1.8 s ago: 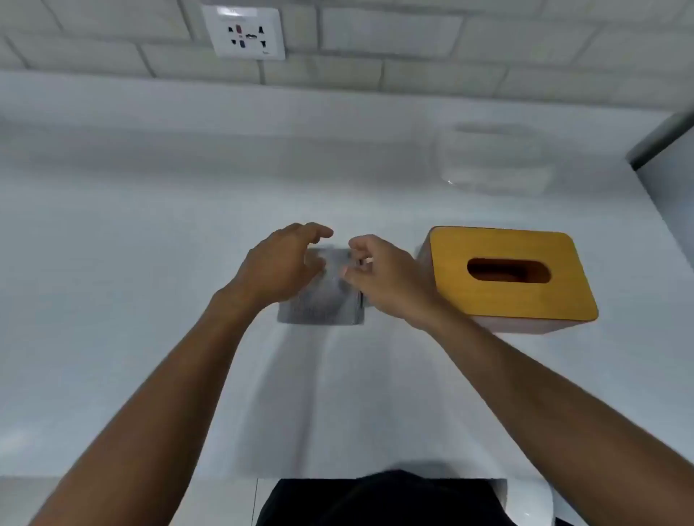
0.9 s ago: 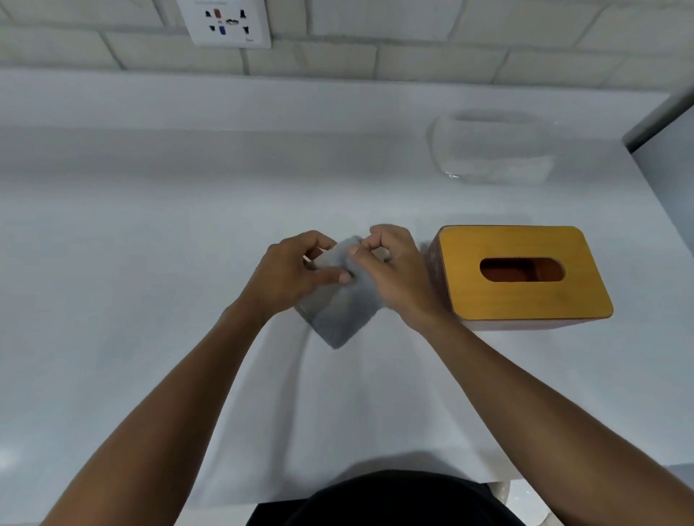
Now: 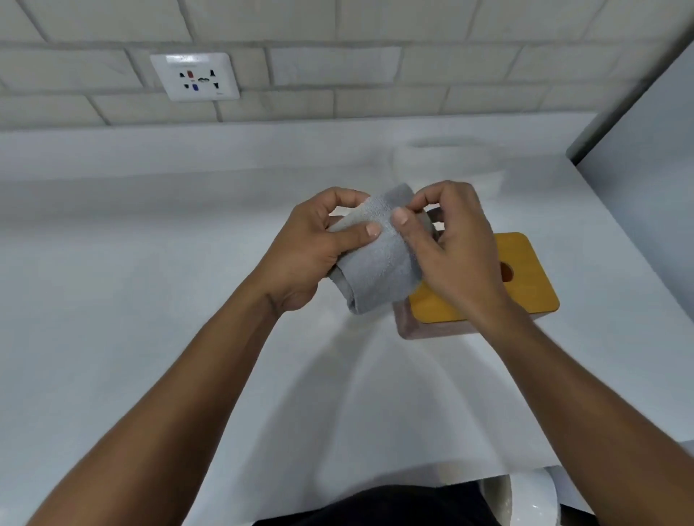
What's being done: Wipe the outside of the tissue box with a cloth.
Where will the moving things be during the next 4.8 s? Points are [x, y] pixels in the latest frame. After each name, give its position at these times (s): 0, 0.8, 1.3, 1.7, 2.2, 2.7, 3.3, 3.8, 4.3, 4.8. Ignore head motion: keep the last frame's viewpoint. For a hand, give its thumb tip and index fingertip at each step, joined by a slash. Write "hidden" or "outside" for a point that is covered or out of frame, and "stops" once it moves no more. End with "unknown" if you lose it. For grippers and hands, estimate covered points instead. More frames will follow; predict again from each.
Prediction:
gray cloth: [380, 252] [615, 318] [656, 263] [610, 277] [649, 241] [603, 214] [634, 215] [564, 217] [538, 215] [545, 229]
brown tissue box with yellow lid: [478, 284] [478, 284] [485, 280] [480, 276] [525, 245] [500, 243] [507, 257] [503, 255] [508, 252] [498, 256]
left hand: [374, 228]/[371, 208] [575, 300]/[552, 272] [550, 310]/[530, 223] [551, 319]/[544, 218] [551, 283]/[524, 156] [502, 271]/[466, 154] [504, 299]/[463, 172] [497, 289]/[464, 173] [516, 253]/[460, 169] [478, 226]/[447, 173]
right hand: [400, 208]/[414, 204] [673, 299]/[626, 279] [665, 254]/[670, 241] [610, 262]/[611, 260] [652, 219]/[631, 222] [588, 206]/[584, 202] [627, 198]/[618, 171] [535, 208]/[521, 174] [520, 216]/[515, 174] [533, 238]/[518, 196]

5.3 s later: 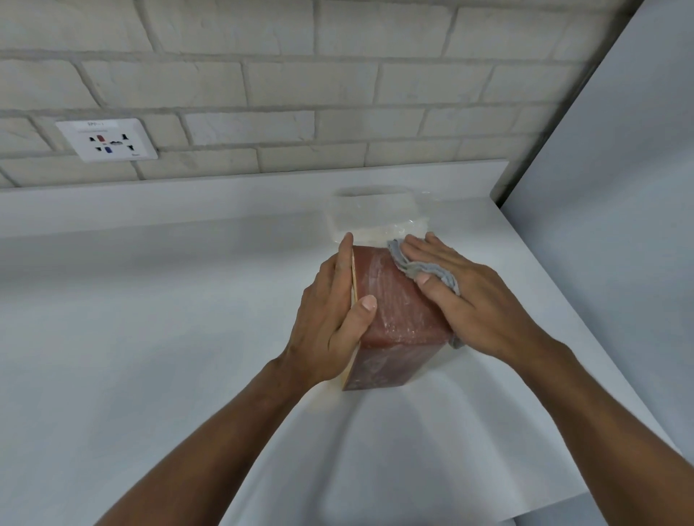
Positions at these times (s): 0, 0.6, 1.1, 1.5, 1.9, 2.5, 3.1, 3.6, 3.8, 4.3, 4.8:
gray cloth: [428, 273] [440, 278] [437, 272] [438, 274] [426, 277] [435, 278] [446, 293] [442, 287] [454, 295] [417, 284] [422, 286]
right hand: [419, 272]/[405, 238] [421, 267]/[402, 240] [411, 256]/[394, 237] [412, 263]/[395, 239] [404, 271]/[384, 246] [410, 272]/[396, 243] [430, 288]/[413, 252] [421, 277]/[410, 245] [437, 285]/[420, 246] [401, 296]/[383, 259] [410, 291]/[385, 259]

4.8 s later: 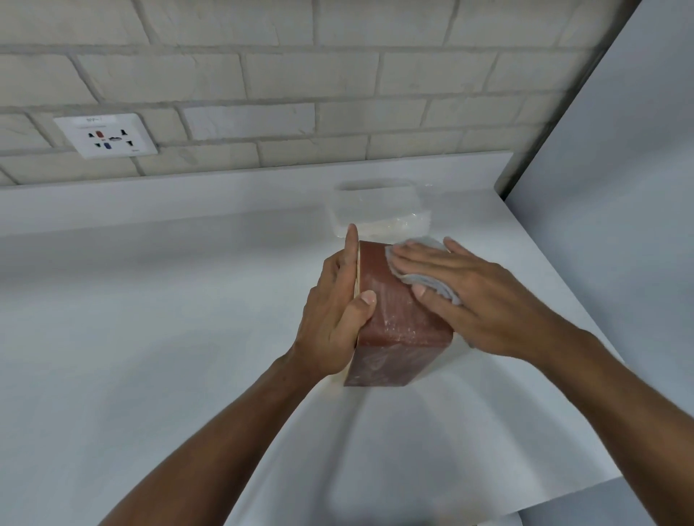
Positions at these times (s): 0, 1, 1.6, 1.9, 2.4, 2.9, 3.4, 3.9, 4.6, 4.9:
gray cloth: [426, 280] [405, 279] [427, 279] [442, 286] [422, 275] [424, 284] [431, 278] [406, 265] [411, 276] [404, 268]
left hand: [367, 287]/[347, 225] [367, 286]/[349, 225] [369, 287]/[352, 225] [368, 289]/[352, 226] [370, 288]/[353, 226] [370, 288]/[353, 225] [368, 287]/[352, 226] [368, 288]/[352, 227] [388, 350]/[354, 232] [385, 362]/[374, 236]
right hand: [414, 285]/[388, 253] [388, 289]/[373, 250] [417, 288]/[400, 251] [430, 288]/[417, 247] [409, 279]/[401, 245] [415, 307]/[395, 270] [424, 285]/[401, 253] [393, 268]/[377, 240] [405, 289]/[382, 247] [390, 290]/[362, 250]

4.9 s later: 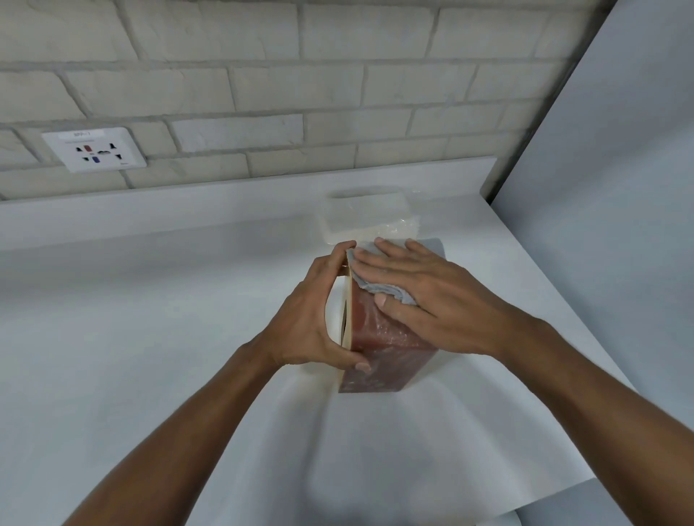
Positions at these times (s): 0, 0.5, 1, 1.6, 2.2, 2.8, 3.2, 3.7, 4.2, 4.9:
gray cloth: [393, 272] [403, 278] [396, 276] [406, 281] [403, 290] [409, 285] [406, 283] [400, 294] [409, 300] [414, 308]
left hand: [377, 365]/[363, 242] [378, 363]/[366, 238] [378, 360]/[367, 242] [377, 357]/[364, 241] [375, 360]/[355, 236] [381, 345]/[356, 245] stops
right hand: [380, 294]/[352, 256] [401, 299]/[371, 268] [386, 289]/[364, 251] [403, 296]/[376, 261] [383, 322]/[358, 281] [406, 297]/[382, 260] [391, 301]/[369, 265] [374, 329]/[352, 286] [392, 329]/[366, 292] [398, 338]/[373, 296]

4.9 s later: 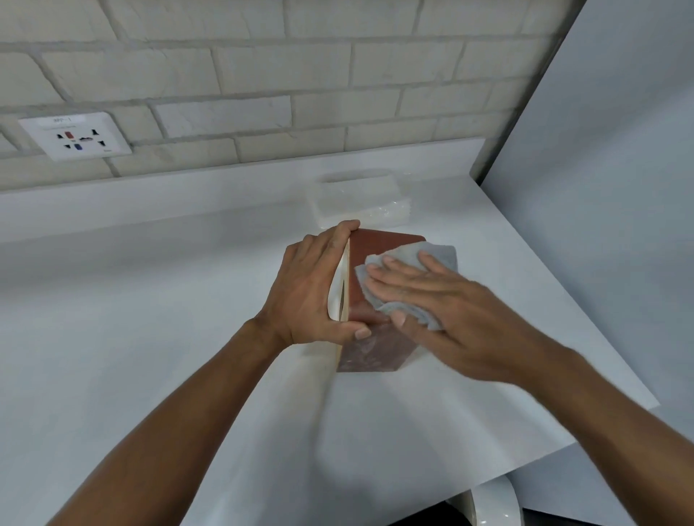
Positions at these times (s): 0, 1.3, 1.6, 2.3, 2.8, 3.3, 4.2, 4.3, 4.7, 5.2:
gray cloth: [409, 282] [433, 297] [409, 297] [417, 291] [431, 322] [422, 321] [423, 318] [408, 304] [415, 259] [404, 294]
right hand: [394, 311]/[368, 273] [425, 294]/[398, 263] [391, 326]/[366, 285] [394, 314]/[373, 274] [419, 336]/[401, 289] [402, 346]/[384, 301] [404, 335]/[388, 294] [369, 328]/[357, 292] [391, 246]/[381, 223] [366, 324]/[352, 289]

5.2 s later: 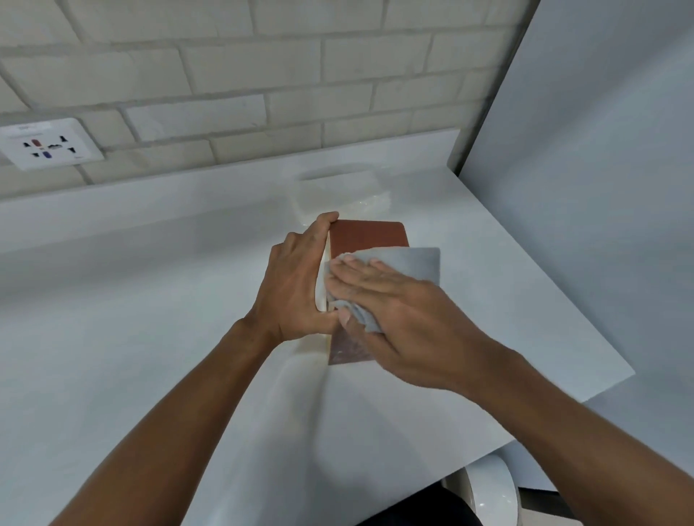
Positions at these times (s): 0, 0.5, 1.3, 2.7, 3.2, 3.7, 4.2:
gray cloth: [384, 280] [436, 273] [437, 258] [430, 255] [429, 262] [431, 258] [405, 244]
brown tissue box with yellow lid: [370, 291] [370, 289] [362, 289] [354, 294] [359, 293] [368, 292] [367, 293]
left hand: [358, 304]/[334, 221] [366, 298]/[332, 213] [367, 206]/[326, 187] [354, 192]/[335, 209] [353, 228]/[340, 199] [372, 240]/[360, 198] [370, 242]/[363, 200]
right hand: [348, 310]/[333, 279] [417, 255]/[397, 230] [436, 224]/[410, 239] [431, 243]/[423, 240] [424, 253]/[416, 244] [422, 245]/[411, 235] [395, 263]/[393, 220]

